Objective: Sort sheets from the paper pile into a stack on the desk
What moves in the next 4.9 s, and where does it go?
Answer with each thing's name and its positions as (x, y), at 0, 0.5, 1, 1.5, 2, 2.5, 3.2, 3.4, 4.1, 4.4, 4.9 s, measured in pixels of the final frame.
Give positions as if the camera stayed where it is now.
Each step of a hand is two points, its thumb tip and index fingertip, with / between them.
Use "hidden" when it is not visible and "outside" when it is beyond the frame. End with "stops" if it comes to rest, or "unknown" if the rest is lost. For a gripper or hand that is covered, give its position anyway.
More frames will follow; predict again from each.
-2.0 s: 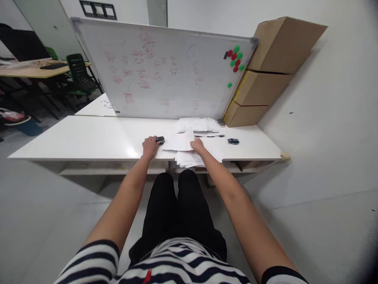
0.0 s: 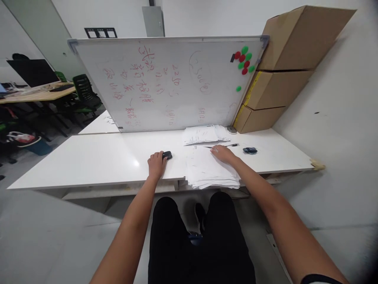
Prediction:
white sheets with scattered text: (206, 134) (206, 134) (206, 134) (203, 135) (200, 135) (224, 128) (223, 176) (227, 177) (214, 200) (208, 200) (213, 247)
left hand: (166, 158)/(164, 153) (166, 158)/(163, 153) (166, 158)/(164, 153) (166, 157)/(164, 153) (166, 158)/(163, 153) (171, 159)/(166, 150) (212, 182)/(208, 181) (206, 184)/(200, 187) (198, 186)/(194, 187) (199, 179)/(198, 182) (220, 236)/(218, 239)
right hand: (211, 149)/(212, 149) (202, 153)/(202, 154) (206, 143)/(202, 136) (207, 146)/(203, 138) (212, 136)/(208, 132) (252, 144)/(250, 140) (231, 202)/(231, 190) (257, 196)/(238, 190) (256, 186)/(246, 175) (233, 212)/(217, 208) (231, 230)/(233, 190)

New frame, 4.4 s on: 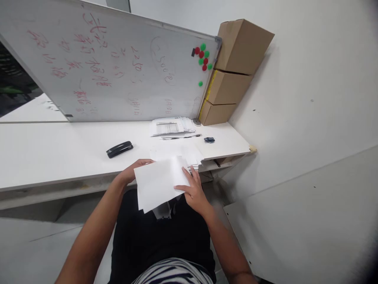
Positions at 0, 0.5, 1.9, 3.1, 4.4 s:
white sheets with scattered text: (162, 182) (156, 217) (163, 175) (172, 170) (170, 190)
left hand: (156, 165)/(157, 169) (164, 207)/(164, 210) (154, 182)/(157, 174) (178, 187)/(176, 173) (129, 154)/(122, 151)
right hand: (186, 190)/(173, 189) (181, 204)/(186, 172) (184, 182)/(187, 181) (166, 203)/(166, 186) (188, 195)/(187, 191)

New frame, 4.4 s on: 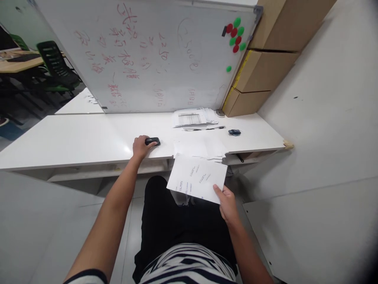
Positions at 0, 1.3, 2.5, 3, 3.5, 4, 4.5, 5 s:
black stapler: (150, 141) (152, 149) stops
white sheets with scattered text: (197, 178) (167, 164) (167, 164) (208, 155) (214, 164) (197, 148) (194, 147) (194, 147)
left hand: (155, 143)/(150, 140) (157, 131)/(157, 136) (149, 139)/(149, 144) (143, 142)/(144, 147) stops
right hand: (214, 186)/(211, 182) (179, 167)/(179, 162) (179, 168)/(179, 169) (216, 166)/(216, 163) (222, 175)/(224, 172) (213, 151)/(217, 141) (188, 125)/(188, 119) (193, 125)/(189, 124)

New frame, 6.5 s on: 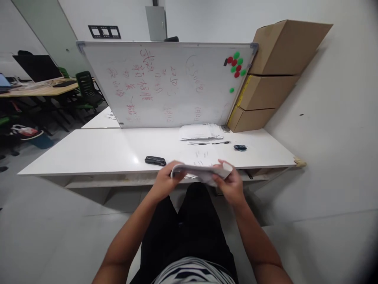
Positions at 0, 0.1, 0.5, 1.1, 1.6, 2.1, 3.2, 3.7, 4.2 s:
sheets printed with a gray table: (200, 170) (204, 155) (198, 146) (190, 167) (185, 182) (178, 174) (171, 173) (169, 174) (182, 171)
left hand: (186, 172)/(186, 169) (187, 154)/(187, 153) (188, 154)/(187, 152) (173, 168)/(172, 166) (163, 163)/(159, 158) (163, 162)/(159, 159) (164, 150)/(160, 149) (162, 147)/(159, 148) (158, 152)/(156, 157)
right hand: (213, 174)/(217, 158) (217, 160)/(225, 147) (212, 158)/(211, 155) (206, 175)/(208, 169) (197, 187)/(196, 185) (191, 178)/(190, 181) (179, 176)/(177, 175) (178, 177)/(176, 176) (196, 172)/(193, 169)

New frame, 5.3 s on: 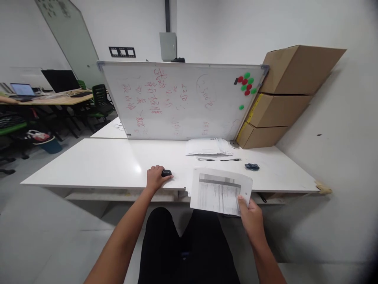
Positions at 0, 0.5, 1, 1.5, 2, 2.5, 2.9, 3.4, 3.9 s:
sheets printed with a gray table: (220, 192) (211, 171) (211, 174) (208, 178) stops
mostly blank white sheets: (207, 147) (207, 147) (207, 147) (207, 147) (207, 147) (205, 146) (206, 145) (206, 146) (203, 134)
left hand: (171, 176)/(163, 172) (171, 175)/(164, 172) (171, 175)/(164, 172) (172, 174)/(163, 172) (171, 174)/(163, 172) (171, 173)/(163, 171) (171, 173)/(163, 172) (171, 173)/(163, 171) (166, 169)/(161, 162)
right hand: (239, 195)/(236, 194) (223, 174)/(225, 170) (224, 174)/(227, 170) (222, 174)/(228, 166) (203, 154)/(202, 150) (210, 156)/(207, 155) (209, 153)/(208, 153) (214, 141)/(214, 141) (237, 142)/(236, 138)

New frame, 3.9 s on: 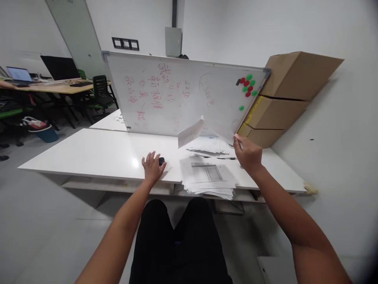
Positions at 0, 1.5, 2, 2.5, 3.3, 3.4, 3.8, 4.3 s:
black stapler: (160, 161) (158, 164) (158, 164) (158, 164) (157, 163) (159, 161) (159, 167) (156, 168)
mostly blank white sheets: (204, 130) (182, 224) (209, 207) (213, 159) (212, 192) (209, 202) (203, 187) (177, 185)
right hand: (236, 139)/(235, 136) (188, 245)/(188, 234) (201, 228)/(207, 218) (230, 169)/(229, 168) (230, 206)/(226, 210) (229, 214)/(225, 214) (218, 205)/(216, 198) (190, 196)/(190, 189)

